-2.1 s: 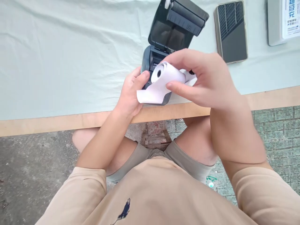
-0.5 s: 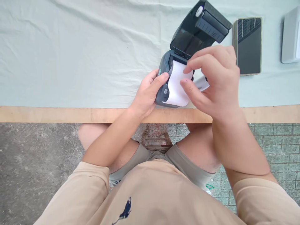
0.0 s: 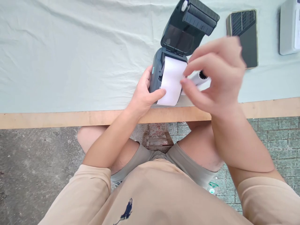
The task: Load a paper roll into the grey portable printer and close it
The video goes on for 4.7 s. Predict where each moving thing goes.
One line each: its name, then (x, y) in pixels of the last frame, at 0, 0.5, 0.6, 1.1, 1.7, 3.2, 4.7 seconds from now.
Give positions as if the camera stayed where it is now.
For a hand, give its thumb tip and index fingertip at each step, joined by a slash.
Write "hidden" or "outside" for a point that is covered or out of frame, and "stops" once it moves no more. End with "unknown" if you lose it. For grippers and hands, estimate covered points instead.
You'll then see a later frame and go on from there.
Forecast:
grey portable printer: (171, 67) (172, 74) (172, 75) (170, 76) (167, 69) (170, 66) (171, 66)
white paper roll with small core: (174, 72) (171, 93) (171, 94) (170, 94) (169, 70) hidden (233, 74)
white paper roll with wide black core: (199, 78) (199, 78) (199, 78) (199, 78) (199, 78) (199, 78) (205, 71)
left hand: (169, 87)/(163, 69) (165, 91)/(161, 69) (166, 93)/(161, 70) (151, 63)/(162, 70) (139, 57)/(155, 72) (161, 70)/(162, 72) (162, 70)/(164, 70)
right hand: (184, 75)/(184, 75) (177, 65)/(172, 49) (174, 80)/(167, 56) (173, 82)/(167, 52) (191, 47)/(187, 30) unknown

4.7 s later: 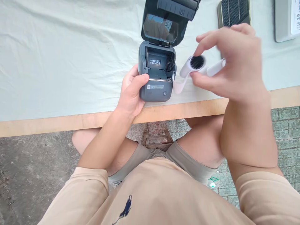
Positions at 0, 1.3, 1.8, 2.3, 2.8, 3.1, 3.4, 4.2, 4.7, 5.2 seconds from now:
white paper roll with wide black core: (193, 66) (160, 71) (162, 71) stops
left hand: (149, 68)/(153, 68) (160, 88)/(153, 66) (161, 88)/(152, 63) (162, 80)/(152, 62) (148, 70)/(151, 65) (154, 77)/(152, 64) (158, 96)/(151, 62) (153, 91)/(151, 65) (151, 86)/(150, 64) (157, 95)/(150, 61)
right hand: (191, 75)/(195, 61) (153, 81)/(163, 81) (163, 79)/(165, 76) (165, 92)/(164, 83) (167, 88)/(167, 85) (166, 88)/(167, 89) (165, 88)/(171, 90) (160, 99)/(159, 86) (164, 90)/(157, 83) (164, 91)/(153, 82)

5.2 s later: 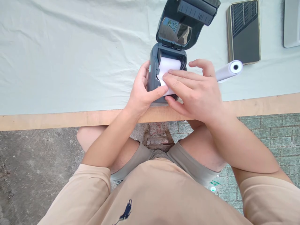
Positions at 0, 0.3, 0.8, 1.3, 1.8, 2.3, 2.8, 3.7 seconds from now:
grey portable printer: (168, 63) (167, 63) (165, 62) (168, 64) (168, 72) (170, 76) (168, 75) (171, 65)
white paper roll with wide black core: (169, 69) (169, 69) (165, 67) (169, 71) (166, 92) (165, 97) (166, 95) (171, 73)
left hand: (162, 95)/(156, 61) (160, 92)/(155, 61) (157, 82)/(156, 66) (160, 90)/(156, 62) (160, 94)/(156, 62) (152, 76)/(160, 73) (148, 64)/(159, 68) (159, 68)/(163, 67)
right hand: (169, 91)/(159, 81) (171, 89)/(165, 76) (187, 79)/(177, 72) (183, 85)/(172, 83) (207, 53)/(204, 25) (163, 80)/(174, 44) (165, 81)/(171, 48) (178, 64)/(183, 67)

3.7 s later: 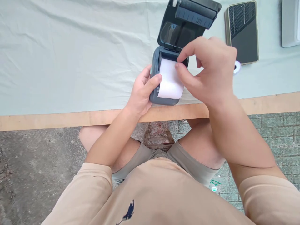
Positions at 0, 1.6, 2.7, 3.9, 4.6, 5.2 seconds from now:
grey portable printer: (171, 66) (167, 74) (167, 65) (172, 70) (171, 68) (174, 68)
white paper roll with small core: (237, 67) (237, 67) (218, 69) (185, 63) (174, 72) (175, 74)
white paper roll with wide black core: (171, 74) (270, 68) stops
left hand: (159, 69)/(163, 68) (154, 61)/(162, 68) (146, 58)/(165, 65) (162, 70)/(165, 66) (161, 65)/(164, 67) (171, 82)/(165, 66)
right hand: (177, 65)/(182, 68) (204, 88)/(195, 83) (212, 79)/(225, 51) (171, 71)/(174, 54) (168, 75)/(170, 62) (210, 62)/(237, 16)

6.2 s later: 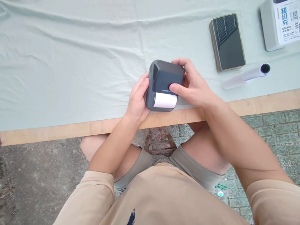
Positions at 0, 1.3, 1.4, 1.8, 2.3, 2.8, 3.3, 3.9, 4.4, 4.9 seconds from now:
grey portable printer: (165, 84) (169, 80) (167, 79) (165, 77) (165, 76) (166, 76) (168, 79) (168, 79) (169, 79) (167, 86)
white paper roll with small core: (165, 101) (168, 87) (168, 88) (204, 84) (199, 91) stops
white paper roll with wide black core: (255, 73) (255, 73) (255, 73) (255, 73) (255, 73) (241, 84) (173, 79) (170, 83) (170, 83) (169, 101)
left hand: (147, 73)/(156, 74) (161, 86)/(161, 75) (159, 84)/(159, 76) (156, 81)/(157, 78) (155, 80)/(158, 77) (157, 79)/(158, 78) (159, 82)/(159, 78) (168, 100)/(161, 78) stops
right hand: (169, 89)/(167, 65) (177, 86)/(175, 86) (177, 88)/(180, 89) (199, 94)/(205, 85) (225, 94)/(234, 69) (227, 105)/(238, 86) (173, 84)/(169, 76) (178, 88)/(179, 89) (201, 4)/(188, 42) (157, 38)/(156, 60)

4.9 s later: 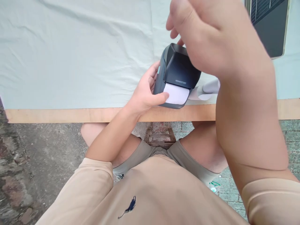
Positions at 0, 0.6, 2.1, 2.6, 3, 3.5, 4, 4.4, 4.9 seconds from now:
grey portable printer: (177, 76) (171, 81) (174, 62) (177, 64) (175, 62) (177, 61) (177, 61) (176, 62) (175, 63)
white paper roll with small core: (210, 87) (210, 87) (210, 87) (210, 87) (210, 87) (210, 87) (205, 83) (217, 76) (182, 65)
white paper roll with wide black core: (176, 94) (172, 96) (177, 68) (179, 75) (207, 62) (255, 38) stops
left hand: (174, 94)/(168, 67) (146, 54)/(167, 75) (153, 56)/(162, 63) (166, 72)/(165, 61) (165, 68)/(164, 61) (164, 65)/(165, 60) (164, 66)/(166, 61) (164, 67)/(165, 62) (164, 67)/(163, 63)
right hand: (172, 4)/(167, 41) (144, 54)/(155, 47) (212, 32)/(193, 41) (183, 72)/(185, 74) unknown

